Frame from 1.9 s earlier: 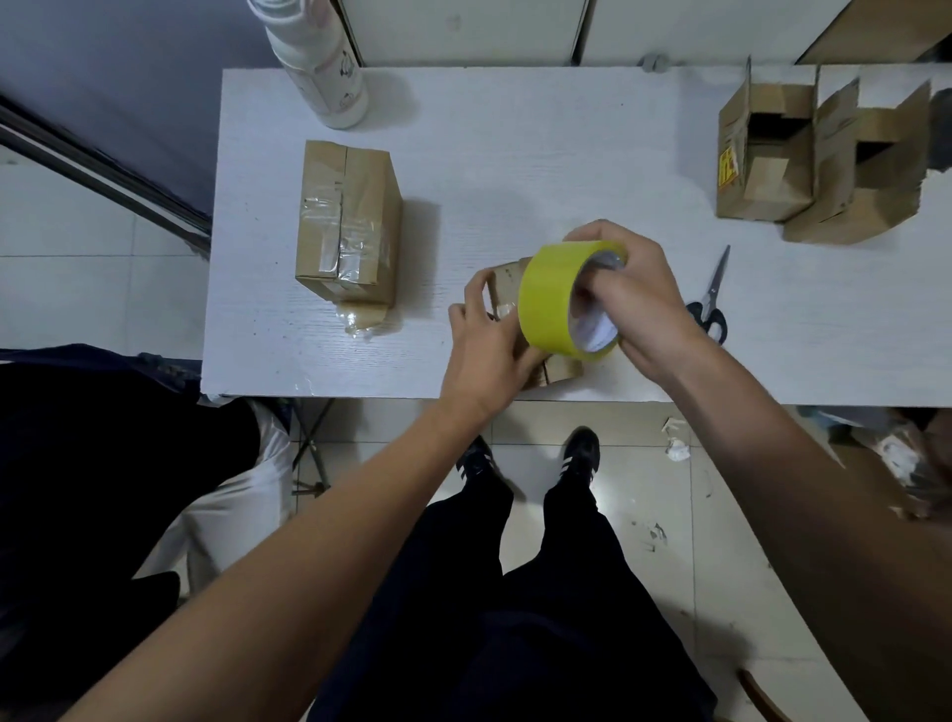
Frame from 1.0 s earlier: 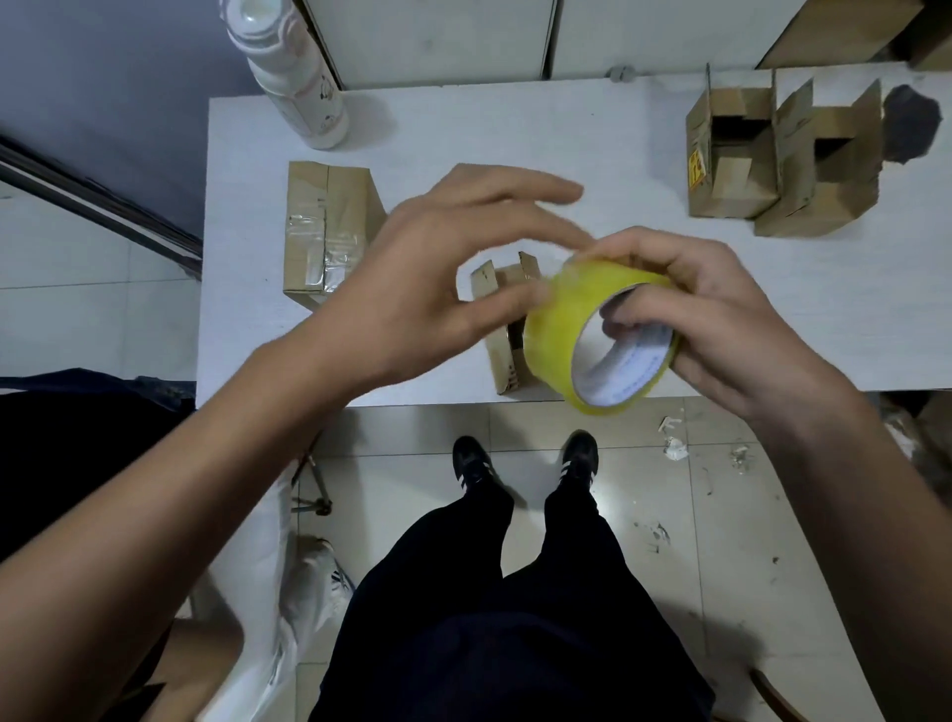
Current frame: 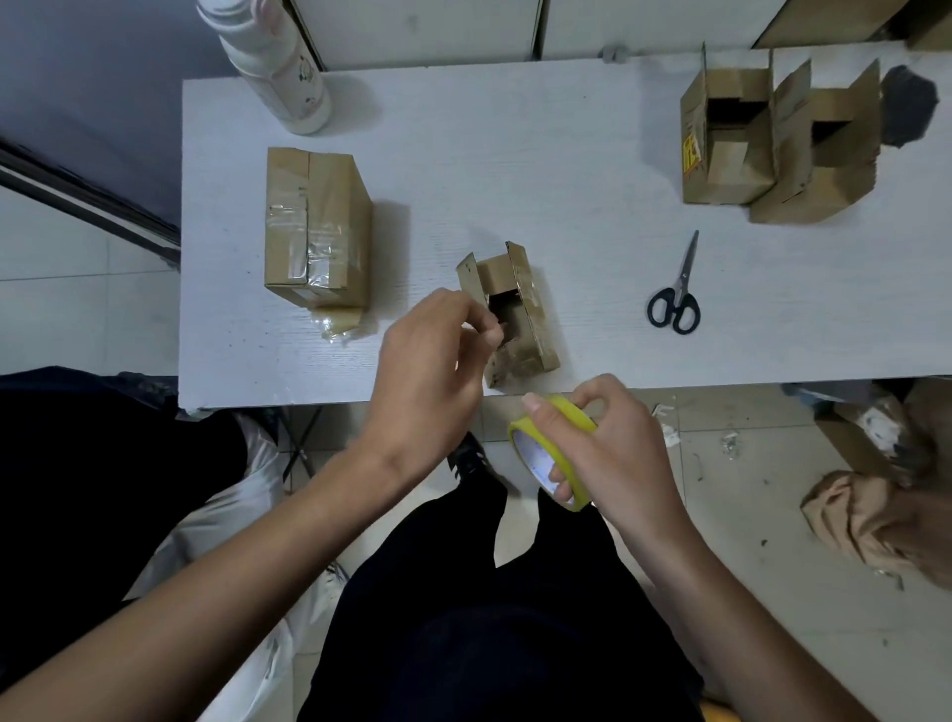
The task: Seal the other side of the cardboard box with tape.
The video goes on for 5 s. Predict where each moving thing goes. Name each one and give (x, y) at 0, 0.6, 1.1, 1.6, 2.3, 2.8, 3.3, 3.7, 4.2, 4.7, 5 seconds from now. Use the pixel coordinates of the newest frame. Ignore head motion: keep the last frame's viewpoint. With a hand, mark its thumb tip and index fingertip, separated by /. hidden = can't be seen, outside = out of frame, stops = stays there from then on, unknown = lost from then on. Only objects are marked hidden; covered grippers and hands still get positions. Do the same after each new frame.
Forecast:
yellow tape roll: (555, 451) (545, 416) (526, 365) (535, 358) (532, 377) (528, 378) (530, 380) (556, 405) (608, 333) (634, 246) (611, 244)
small narrow cardboard box: (509, 314) (508, 313) (511, 291) (501, 298) (495, 296) (498, 300) (508, 304) (515, 316) (472, 244) (434, 224) (427, 218)
left hand: (480, 329)/(483, 338) (488, 306)/(496, 311) (484, 260)/(500, 258) (466, 253)/(489, 249) (445, 244)/(473, 234) (486, 247)/(487, 254) (539, 285)/(518, 269) (528, 285)/(529, 264) (454, 215)/(422, 163) (371, 197)/(334, 165) (347, 190)/(324, 165)
right hand: (531, 389)/(563, 404) (516, 364)/(515, 336) (516, 303)/(514, 332) (522, 307)/(518, 321) (506, 325)/(508, 338) (501, 327)/(502, 335) (509, 333)/(506, 339) (524, 346)/(524, 361) (549, 281)/(619, 315) (573, 225)/(651, 246) (552, 217)/(634, 247)

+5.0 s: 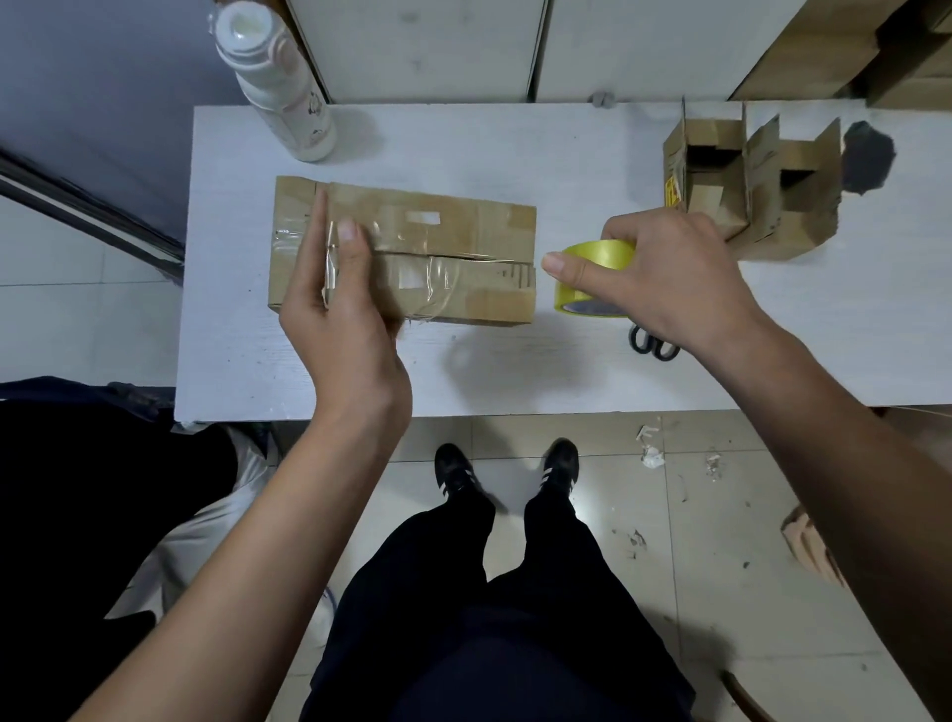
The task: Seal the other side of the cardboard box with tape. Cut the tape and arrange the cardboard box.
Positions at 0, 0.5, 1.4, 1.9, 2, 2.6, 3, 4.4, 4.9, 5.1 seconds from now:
yellow tape roll: (597, 278) (578, 298) (582, 340) (572, 319) (567, 320) (555, 322) stops
small narrow cardboard box: (428, 256) (422, 274) (458, 323) (450, 319) (451, 318) (445, 309) (435, 307) (421, 311) (424, 314) (425, 318)
black-handled scissors: (654, 333) (654, 333) (654, 333) (654, 333) (654, 333) (670, 304) (671, 321) (532, 379) (522, 353) (534, 347)
left hand: (356, 227)/(334, 202) (352, 258)/(367, 244) (409, 309)/(419, 297) (403, 312)/(422, 317) (402, 311)/(423, 315) (398, 301)/(419, 307) (384, 295)/(397, 296) (368, 303)/(379, 301) (370, 308)/(379, 301) (373, 314)/(381, 308)
right hand: (542, 256)/(616, 285) (543, 267)/(603, 296) (557, 311)/(578, 312) (567, 298)/(585, 299) (570, 299)/(579, 301) (644, 324)/(663, 315) (651, 340)/(680, 325) (502, 406)/(499, 390) (491, 386)/(492, 356) (509, 385)/(495, 352)

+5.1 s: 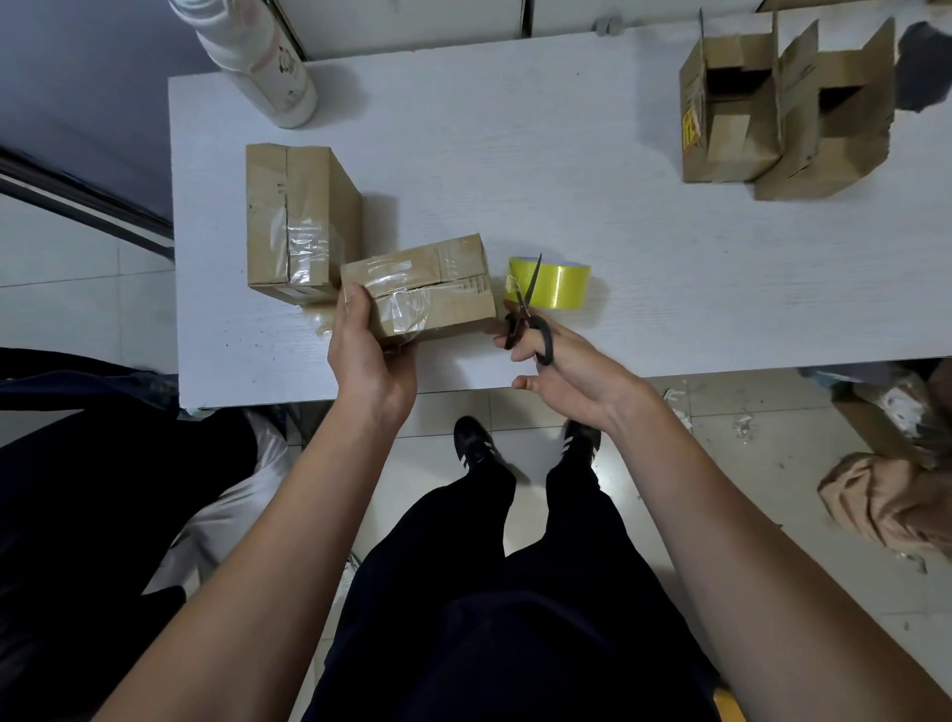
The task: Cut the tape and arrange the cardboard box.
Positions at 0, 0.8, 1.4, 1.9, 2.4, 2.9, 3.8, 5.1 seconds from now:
yellow tape roll: (549, 284) (578, 256) (592, 250) (521, 241) (521, 241) (508, 244) (733, 245) (668, 256)
small narrow cardboard box: (419, 289) (457, 296) (469, 286) (420, 280) (423, 266) (413, 272) (358, 223) (381, 249)
black-handled scissors: (527, 313) (579, 285) (603, 279) (680, 269) (712, 275) (720, 257) stops
left hand: (363, 288)/(373, 281) (410, 294)/(419, 299) (422, 288)/(432, 293) (365, 284)/(383, 295) (367, 275)/(391, 281) (353, 276)/(375, 277) (253, 184)/(296, 179) (312, 224)/(310, 216)
right hand: (510, 356)/(495, 321) (578, 324)/(576, 298) (600, 310)/(585, 287) (652, 298)/(643, 259) (677, 294)/(720, 302) (493, 273)/(483, 235) (600, 273)/(621, 272) (615, 252)/(650, 237)

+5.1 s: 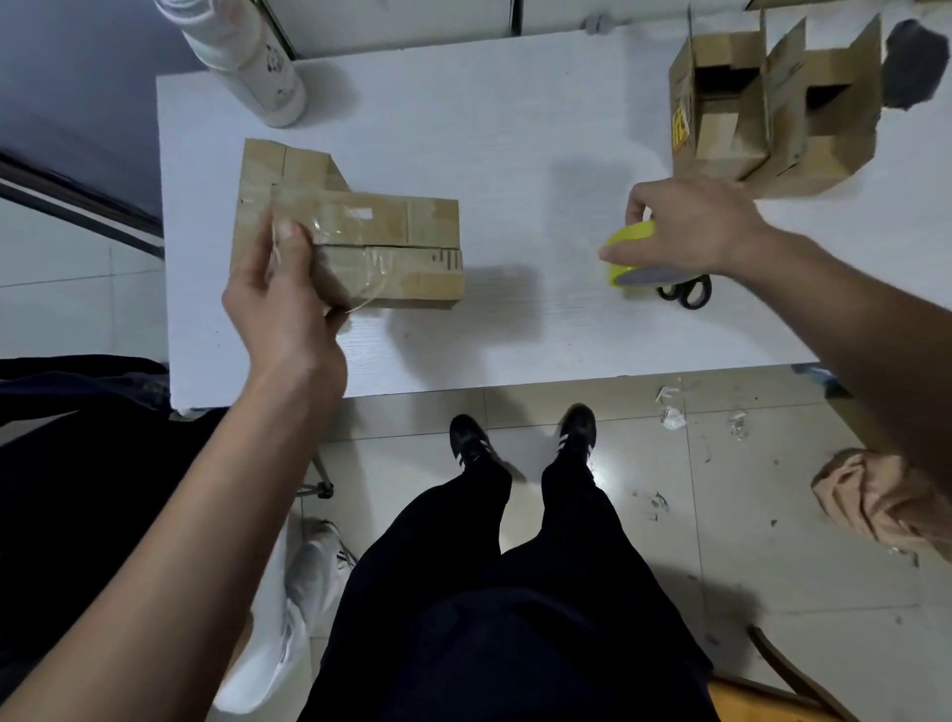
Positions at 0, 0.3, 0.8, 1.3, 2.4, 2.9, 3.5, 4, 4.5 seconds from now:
yellow tape roll: (649, 256) (628, 259) (606, 263) stops
small narrow cardboard box: (369, 249) (348, 243) (340, 245) (343, 239) (350, 253) (340, 233) (330, 192) (323, 198) (328, 207)
black-handled scissors: (686, 284) (686, 284) (697, 256) (704, 285) (483, 290) (478, 297) (463, 328) (449, 278) (463, 304)
left hand: (298, 224)/(297, 216) (272, 217)/(271, 198) (268, 222)/(295, 223) (267, 219)/(295, 221) (271, 230)/(277, 216) (256, 193)/(267, 173) (242, 156)/(273, 164) (236, 162)/(253, 160) (239, 158)/(246, 132)
right hand: (604, 251)/(638, 236) (581, 243)/(634, 235) (679, 287)/(710, 265) (693, 304)/(694, 295) (470, 354)/(448, 291) (483, 353)/(491, 218) (466, 368)/(439, 291) (431, 310)/(436, 288) (466, 329)/(488, 203)

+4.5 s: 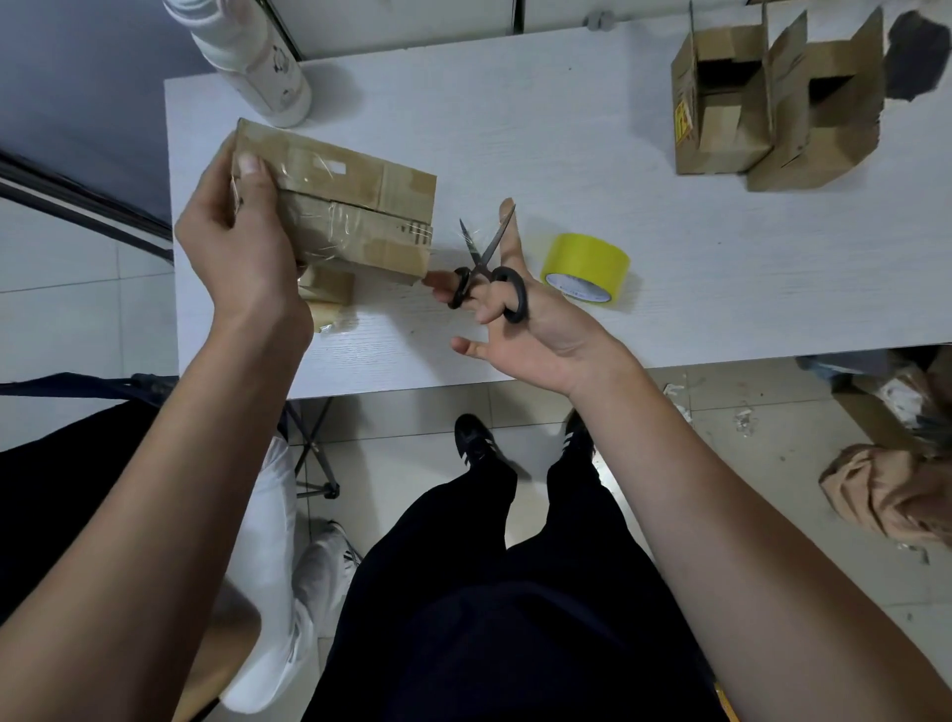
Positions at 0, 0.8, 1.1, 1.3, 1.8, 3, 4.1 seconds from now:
small narrow cardboard box: (336, 202) (297, 154) (304, 160) (388, 221) (441, 270) (409, 252) (420, 260)
black-handled scissors: (482, 269) (557, 352) (613, 378) (619, 364) (647, 378) hidden (743, 276)
left hand: (249, 154)/(256, 128) (198, 101)/(218, 96) (205, 117)/(230, 115) (300, 203)/(328, 217) (381, 289)/(418, 299) (316, 255)/(342, 253) (312, 295)/(259, 282)
right hand: (473, 321)/(494, 196) (566, 406)/(511, 338) (617, 426)/(573, 330) (616, 409)/(566, 334) (630, 414)/(656, 314) (658, 180)/(619, 143) (437, 223)/(450, 210)

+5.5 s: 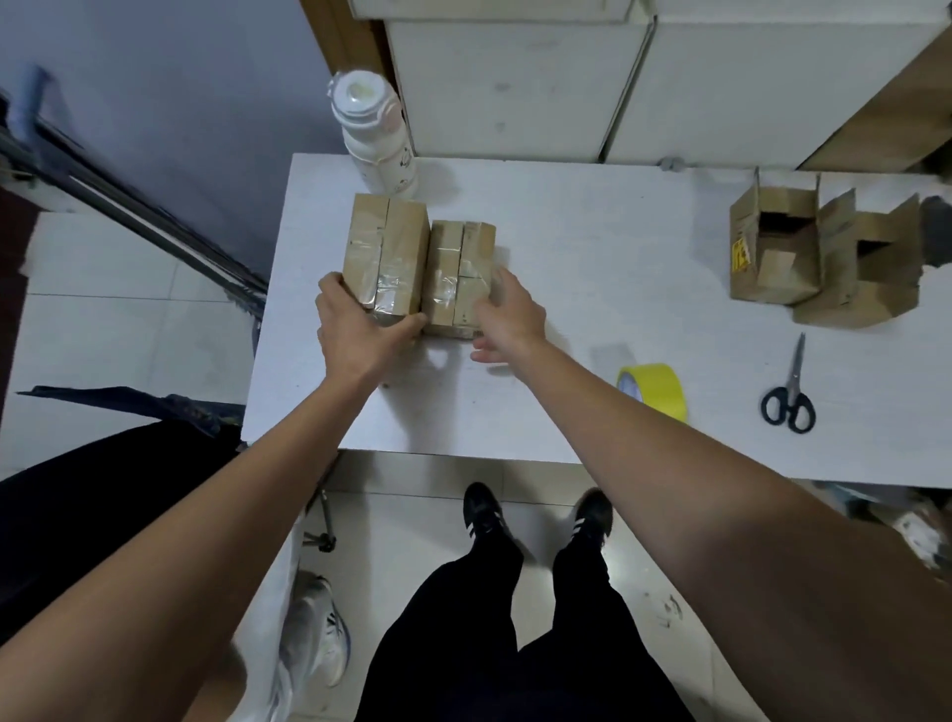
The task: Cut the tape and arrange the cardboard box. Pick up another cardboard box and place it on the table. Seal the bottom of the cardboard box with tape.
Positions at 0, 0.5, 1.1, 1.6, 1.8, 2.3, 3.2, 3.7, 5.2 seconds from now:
yellow tape roll: (653, 395) (653, 395) (653, 395) (653, 395) (653, 395) (653, 395) (653, 395) (649, 399) (881, 398)
plain open-flapped cardboard box: (863, 260) (863, 260) (863, 260) (894, 249) outside outside (928, 307) (523, 378) (608, 335)
left hand: (423, 317)/(356, 287) (560, 272)/(539, 240) outside (911, 253)/(894, 251) outside outside (922, 362)/(831, 240) (544, 410)/(485, 366) (736, 373)/(760, 323)
right hand: (486, 299)/(490, 267) (850, 300)/(841, 274) outside (950, 272)/(933, 268) outside outside (916, 323)/(942, 211) (634, 380)/(651, 352) (894, 370)/(900, 383)

